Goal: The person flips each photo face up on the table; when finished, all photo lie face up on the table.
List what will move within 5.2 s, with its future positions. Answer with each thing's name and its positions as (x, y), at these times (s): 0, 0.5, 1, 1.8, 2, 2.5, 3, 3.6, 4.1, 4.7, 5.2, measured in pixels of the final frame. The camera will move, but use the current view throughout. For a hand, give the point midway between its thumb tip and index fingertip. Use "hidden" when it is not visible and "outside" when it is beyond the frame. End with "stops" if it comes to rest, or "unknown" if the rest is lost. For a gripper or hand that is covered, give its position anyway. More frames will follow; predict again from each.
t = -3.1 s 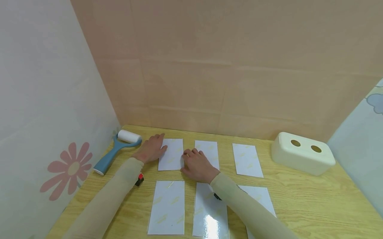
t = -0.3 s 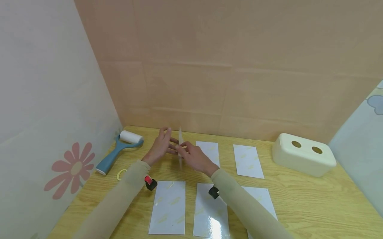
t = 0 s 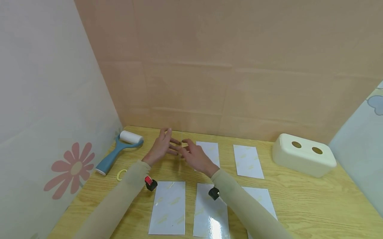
photo of person with umbrella and red bus: (181, 148) (180, 146) (178, 144) (176, 146) (175, 148) (174, 152) (172, 155) stops
left hand: (173, 129) (171, 130) (169, 130) (164, 129) (164, 130) (164, 132) (163, 134) (164, 135) (163, 135) (164, 133) (170, 133)
right hand: (182, 144) (189, 140) (191, 139) (190, 145) (188, 149) (188, 156) (186, 155) (186, 152) (185, 153) (189, 150) (191, 146)

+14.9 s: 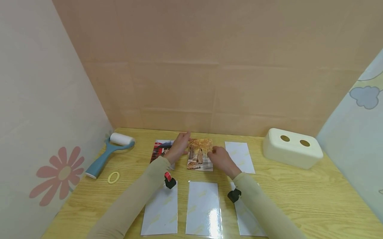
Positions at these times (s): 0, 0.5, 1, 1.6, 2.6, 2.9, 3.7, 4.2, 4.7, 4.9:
left hand: (193, 133) (192, 134) (192, 134) (196, 133) (211, 141) (215, 141) (225, 144) (231, 145) (233, 147) (234, 148)
right hand: (212, 155) (214, 149) (214, 150) (214, 146) (228, 149) (234, 152) (251, 157) (255, 161) (254, 164) (254, 164)

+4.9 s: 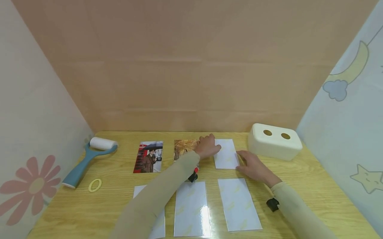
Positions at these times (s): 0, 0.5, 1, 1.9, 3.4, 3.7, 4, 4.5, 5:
photo of woman in white: (226, 154) (226, 154) (226, 155) (228, 153) (232, 147) (232, 145) (231, 145) (229, 148) (226, 152)
left hand: (220, 145) (221, 144) (220, 139) (219, 134) (225, 135) (224, 135) (221, 135) (218, 134) (216, 136)
right hand: (240, 160) (240, 161) (239, 163) (238, 154) (239, 143) (245, 139) (247, 139) (245, 145) (242, 149)

